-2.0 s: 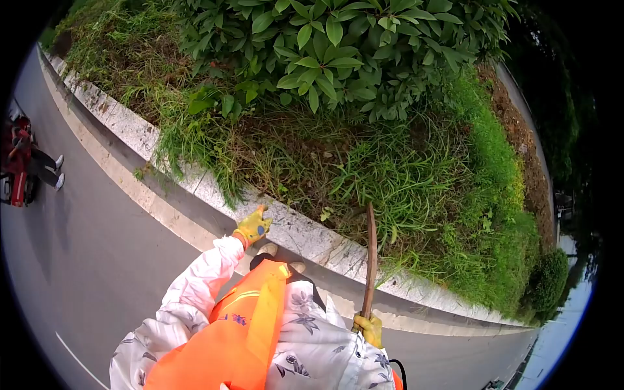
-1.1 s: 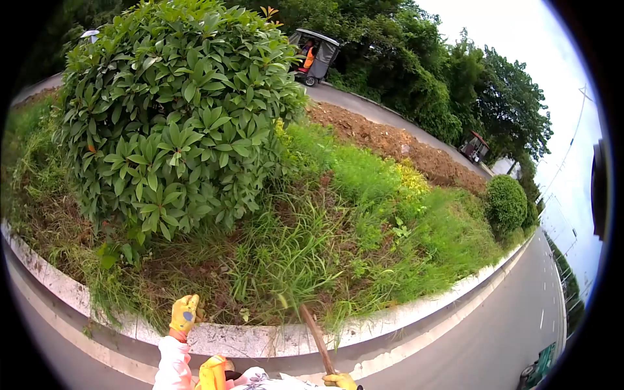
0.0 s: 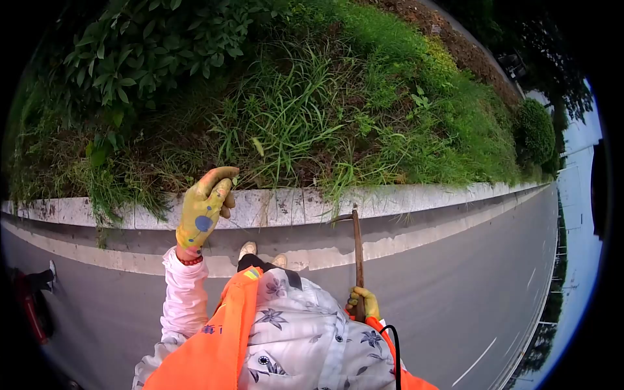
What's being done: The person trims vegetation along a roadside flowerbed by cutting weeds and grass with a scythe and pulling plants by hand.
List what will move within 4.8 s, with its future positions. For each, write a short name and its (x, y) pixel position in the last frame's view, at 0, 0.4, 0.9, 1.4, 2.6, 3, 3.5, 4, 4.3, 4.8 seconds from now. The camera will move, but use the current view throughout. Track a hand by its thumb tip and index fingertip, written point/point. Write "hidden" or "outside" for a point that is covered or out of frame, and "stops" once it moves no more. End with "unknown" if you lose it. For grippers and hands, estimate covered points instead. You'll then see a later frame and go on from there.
wooden-handled scythe: (359, 255) (354, 260) (350, 237) (367, 272) (339, 241) (336, 207) (336, 244) (320, 240) (314, 231) (315, 234)
left hand: (227, 181)/(235, 175) (157, 154)/(170, 151) (110, 156)/(121, 136) (259, 201)/(261, 206) (238, 261)/(235, 256) (224, 252)/(221, 250) (229, 248)/(223, 249) (228, 248)/(227, 243) (229, 250)/(229, 244) (50, 89)/(65, 51)
right hand: (356, 288)/(353, 290) (352, 279)/(350, 285) (345, 257)/(341, 263) (355, 274)/(348, 279) (341, 252)/(337, 258) (334, 252)/(326, 256) (337, 261)/(328, 266) (328, 261)/(320, 267) (319, 256)/(315, 261) (319, 253)/(312, 258)

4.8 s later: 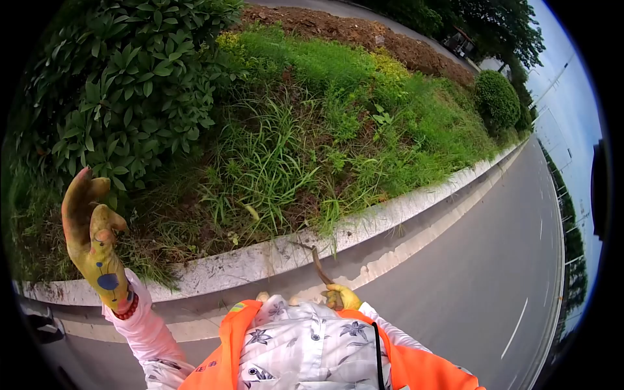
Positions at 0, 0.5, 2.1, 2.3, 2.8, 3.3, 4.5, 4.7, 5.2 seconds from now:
wooden-handled scythe: (321, 271) (325, 273) (317, 275) (315, 275) (303, 274) (300, 281) (182, 262) (138, 263) (263, 245)
left hand: (100, 216)/(87, 173) (156, 326)/(42, 175) (144, 297)/(59, 146) unknown
right hand: (329, 285)/(324, 291) (332, 285)/(334, 292) (336, 302)/(333, 305) (333, 292)/(330, 296) (317, 288)/(304, 297) (296, 296)/(292, 303) (168, 281)/(168, 286) (140, 295)/(143, 301) (226, 254)/(224, 260)

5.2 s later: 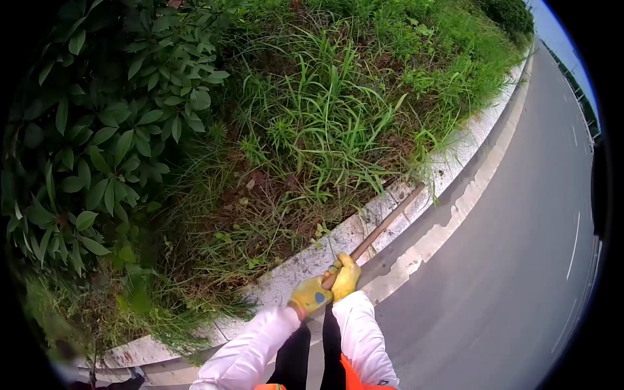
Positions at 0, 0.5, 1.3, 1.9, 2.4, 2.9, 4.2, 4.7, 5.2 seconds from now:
wooden-handled scythe: (378, 231) (371, 224) (427, 222) (396, 199) (289, 259) (250, 315) (257, 259) (242, 264) (270, 184)
left hand: (324, 305)/(324, 300) (359, 344)/(350, 334) (365, 309)/(360, 294) (367, 303)/(359, 289) (350, 321)/(337, 317) (307, 320)/(299, 320) (315, 298)/(307, 298) (286, 290)/(284, 288) (276, 265)/(270, 258)
right hand: (327, 268)/(325, 278) (344, 307)/(346, 308) (374, 262)/(373, 269) (362, 257)/(363, 263) (308, 309)/(315, 312) (269, 331)/(277, 334) (276, 298)/(281, 299) (258, 289)/(265, 291) (254, 234)/(260, 237)

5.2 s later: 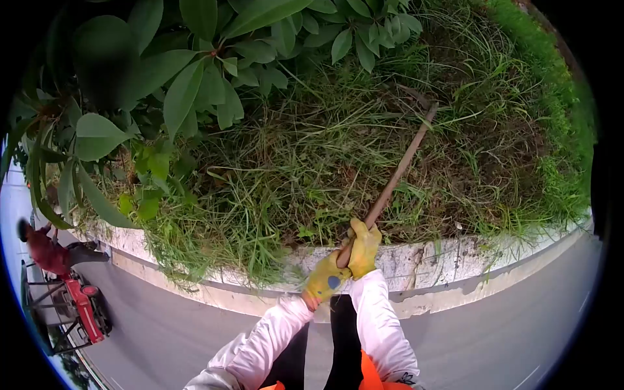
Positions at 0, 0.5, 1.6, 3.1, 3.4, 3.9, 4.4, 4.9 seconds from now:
wooden-handled scythe: (395, 180) (349, 181) (279, 142) (222, 165) (218, 185) (201, 245) (305, 226) (302, 300)
broad-leaved weed stalk: (154, 175) (154, 175) (154, 175) (228, 122) (195, 165) (183, 190) (260, 135) (283, 222)
left hand: (347, 270)/(342, 256) (314, 272)/(309, 251) (277, 207)/(275, 198) (281, 362)/(281, 361) (272, 356)/(272, 356) stops
right hand: (345, 224)/(348, 229) (310, 229)/(312, 236) (261, 167)/(265, 172) (215, 181)/(218, 185) (220, 197)/(224, 207) (206, 264)/(214, 269) (298, 299)/(304, 300) (312, 344)/(318, 343)

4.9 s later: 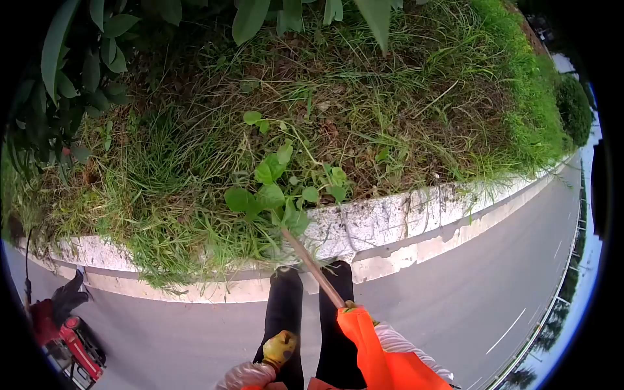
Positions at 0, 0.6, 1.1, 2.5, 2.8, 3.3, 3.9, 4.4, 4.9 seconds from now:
wooden-handled scythe: (312, 267) (327, 264) (463, 219) (487, 216) (490, 200) (518, 219) (511, 211) (519, 212) (495, 207)
broad-leaved weed stalk: (278, 185) (279, 157) (332, 101) stops
left hand: (295, 337)/(292, 337) (318, 332)/(312, 333) (403, 323)/(396, 323) (475, 273)/(474, 266) (485, 242)/(480, 234) (492, 232)/(488, 225) (500, 259)/(497, 253) (495, 231)/(493, 230) (495, 265)/(489, 261)
right hand: (336, 311)/(341, 308) (349, 325)/(353, 316) (459, 298)/(457, 296) (478, 242)/(476, 245) (483, 217)/(479, 221) (508, 214)/(504, 218) (507, 231)/(505, 233) (513, 212)/(510, 216) (495, 234)/(493, 236)

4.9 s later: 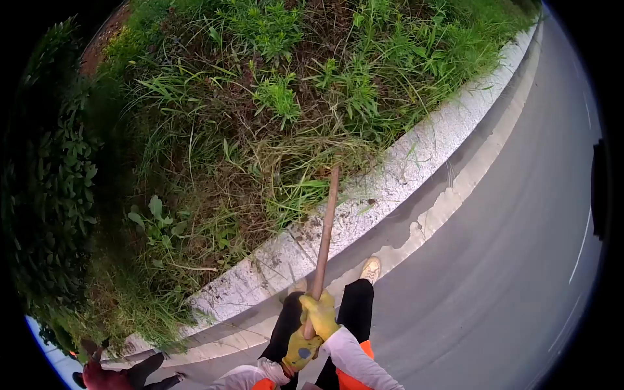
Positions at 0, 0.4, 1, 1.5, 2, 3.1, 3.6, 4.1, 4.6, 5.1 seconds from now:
wooden-handled scythe: (325, 244) (411, 215) (224, 232) (358, 180) (394, 161) (357, 190) (511, 159) (397, 175) (311, 191) (474, 128)
left hand: (321, 338)/(317, 330) (322, 266)/(326, 255) (267, 335)/(265, 327) (329, 309)/(320, 290) (393, 292)/(387, 286) (363, 260)/(350, 257) (453, 214)/(450, 208) (411, 279)/(401, 275) (337, 258)/(331, 254) (433, 209)/(429, 195)
right hand: (301, 298)/(306, 298) (359, 224)/(355, 233) (233, 307)/(244, 302) (307, 272)/(314, 270) (371, 255)/(376, 251) (350, 213)/(349, 221) (478, 164)/(475, 170) (388, 233)/(391, 235) (311, 221)/(314, 228) (447, 155)/(446, 166)

